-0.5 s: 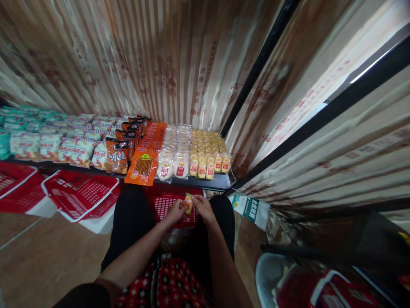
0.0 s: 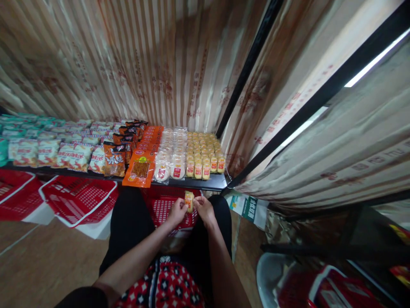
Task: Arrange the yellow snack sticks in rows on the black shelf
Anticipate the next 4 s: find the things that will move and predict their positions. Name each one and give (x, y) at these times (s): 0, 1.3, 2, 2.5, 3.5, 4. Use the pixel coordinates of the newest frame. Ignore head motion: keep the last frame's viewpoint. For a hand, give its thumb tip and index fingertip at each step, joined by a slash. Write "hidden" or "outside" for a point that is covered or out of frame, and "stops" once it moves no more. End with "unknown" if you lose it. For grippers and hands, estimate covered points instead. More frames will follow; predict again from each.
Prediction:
small yellow snack packet with red label: (189, 202) (213, 183) (219, 177) (220, 172) (217, 170) (217, 169)
left hand: (186, 205)/(186, 205) (208, 185)/(211, 188) (215, 179)/(217, 178) (218, 176)/(217, 175) (214, 176)/(214, 174) (211, 178)/(212, 174)
right hand: (194, 200)/(194, 201) (215, 189)/(216, 183) (218, 184)/(224, 176) (219, 181)/(223, 173) (217, 179)/(219, 170) (217, 180)/(218, 172)

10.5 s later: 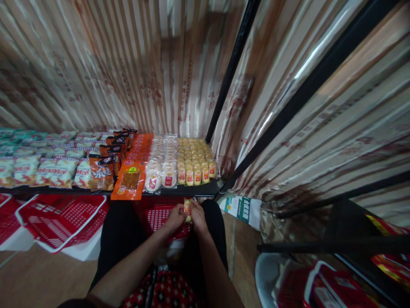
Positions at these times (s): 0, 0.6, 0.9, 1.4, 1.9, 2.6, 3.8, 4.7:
small yellow snack packet with red label: (188, 210) (200, 191) (205, 184) (208, 185) (212, 179) (215, 171) stops
left hand: (185, 214)/(187, 209) (198, 197)/(199, 191) (202, 190)/(202, 184) (204, 187)/(206, 185) (204, 184)/(209, 182) (206, 184)/(210, 179) (203, 187)/(209, 179) (204, 187)/(209, 179)

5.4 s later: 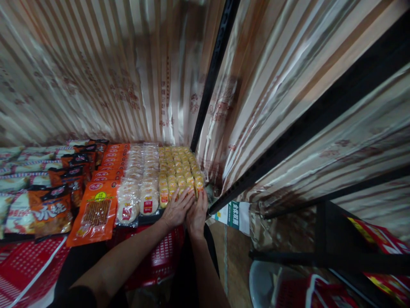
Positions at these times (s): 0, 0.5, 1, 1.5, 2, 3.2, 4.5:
small yellow snack packet with red label: (199, 185) (198, 182) (197, 182) (195, 183) hidden (199, 193) (200, 191)
right hand: (196, 202)/(201, 189) (202, 178)/(206, 174) (204, 177)/(207, 172) (202, 175)/(201, 171) (201, 172)/(199, 168) (194, 209)/(198, 196) (194, 208)/(197, 196)

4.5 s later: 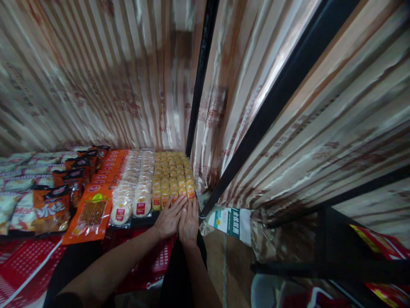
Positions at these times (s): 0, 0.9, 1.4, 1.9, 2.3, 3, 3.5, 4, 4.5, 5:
left hand: (182, 215)/(189, 205) (167, 220)/(171, 206) (175, 195)/(173, 181) (176, 194)/(174, 181) (176, 197)/(175, 183) (175, 198)/(176, 186) (176, 196)/(176, 183) (178, 194)/(178, 183) (173, 197)/(172, 184) (173, 190)/(169, 179)
right hand: (184, 210)/(189, 199) (174, 213)/(179, 200) (177, 177)/(180, 171) (178, 177)/(180, 172) (189, 187)/(193, 178) (185, 200)/(190, 189) (185, 193)/(190, 182) (187, 183)/(190, 176) (186, 188)/(190, 180) (181, 187)/(188, 179)

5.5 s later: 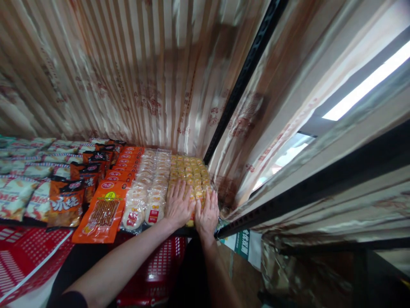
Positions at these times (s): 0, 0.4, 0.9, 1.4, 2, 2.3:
left hand: (193, 202)/(191, 187) (197, 203)/(196, 190) (206, 187)/(206, 179) (209, 185)/(210, 180) (213, 186)/(215, 182) (211, 183)/(213, 179)

